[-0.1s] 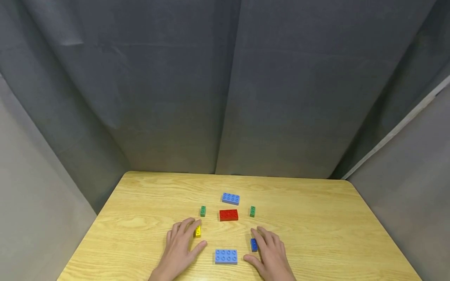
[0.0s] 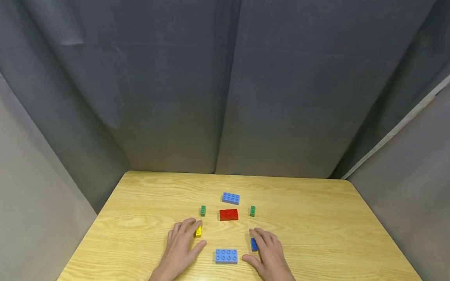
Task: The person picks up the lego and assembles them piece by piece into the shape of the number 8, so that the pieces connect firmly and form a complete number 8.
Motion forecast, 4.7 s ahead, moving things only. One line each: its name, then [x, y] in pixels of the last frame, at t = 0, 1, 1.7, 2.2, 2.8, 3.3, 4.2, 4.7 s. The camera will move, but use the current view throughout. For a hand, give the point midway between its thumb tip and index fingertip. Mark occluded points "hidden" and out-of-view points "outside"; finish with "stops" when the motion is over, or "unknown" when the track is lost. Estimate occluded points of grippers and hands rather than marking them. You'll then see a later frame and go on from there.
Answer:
small yellow lego brick: [198, 231] [200, 234] [200, 235] [201, 235] [202, 237] [204, 237] [209, 239] [213, 240]
small dark blue lego brick: [254, 244] [251, 232] stops
large light blue lego brick: [226, 256] [226, 256] [227, 255] [223, 249] stops
left hand: [212, 228] [209, 232] [211, 232] [211, 234] [212, 234] [214, 236] [219, 238] [222, 239]
right hand: [251, 238] [250, 227] [236, 250] [232, 247] [231, 243] stops

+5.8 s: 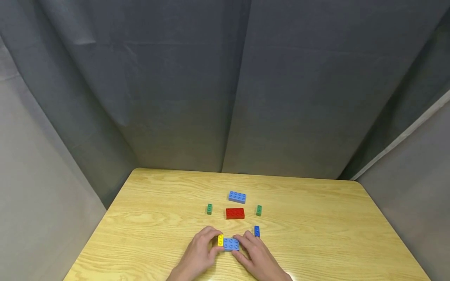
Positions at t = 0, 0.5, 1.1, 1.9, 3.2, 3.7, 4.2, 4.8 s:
right hand: [238, 242] [238, 241] [237, 242] [238, 242] [260, 230] [263, 228] [261, 231] [256, 233]

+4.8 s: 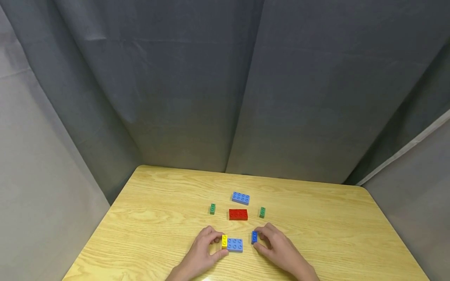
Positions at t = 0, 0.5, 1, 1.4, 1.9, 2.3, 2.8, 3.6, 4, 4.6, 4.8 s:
small yellow lego brick: [224, 241] [224, 241] [225, 242] [225, 242] [226, 242] [225, 242] [226, 242] [226, 242] [227, 242] [231, 235] [231, 234]
small dark blue lego brick: [255, 237] [251, 238] [245, 240] [243, 243] [242, 243] [242, 243] [242, 242] [242, 243] [243, 243] [247, 237] [247, 236]
left hand: [234, 241] [234, 241] [234, 241] [234, 241] [235, 241] [235, 241] [235, 241] [235, 241] [236, 241] [231, 232] [230, 226]
right hand: [259, 235] [256, 237] [249, 239] [247, 241] [246, 240] [246, 241] [246, 239] [246, 240] [246, 241] [249, 235] [249, 234]

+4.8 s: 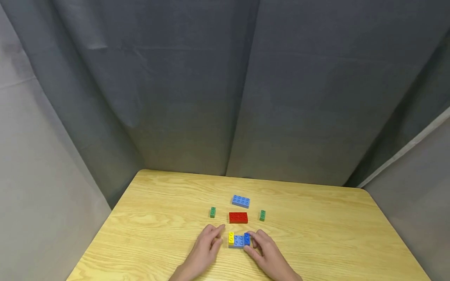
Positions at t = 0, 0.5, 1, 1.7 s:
left hand: [230, 229] [234, 219] [239, 215] [240, 218]

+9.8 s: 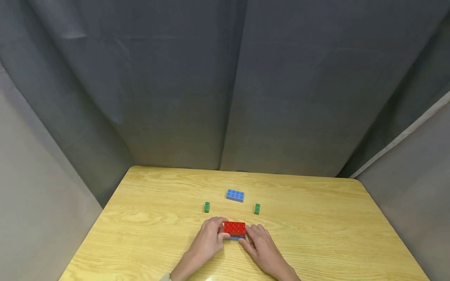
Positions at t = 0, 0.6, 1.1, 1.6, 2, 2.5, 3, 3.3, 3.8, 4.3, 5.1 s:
small green lego brick: [207, 207] [207, 207] [207, 207] [207, 207] [207, 207] [207, 207] [206, 211] [206, 212] [209, 216] [210, 216] [219, 215]
left hand: [237, 227] [237, 227] [236, 226] [237, 225] [228, 218] [216, 207] [217, 210] [217, 212] [217, 214] [219, 215] [228, 214]
right hand: [244, 231] [245, 226] [247, 225] stops

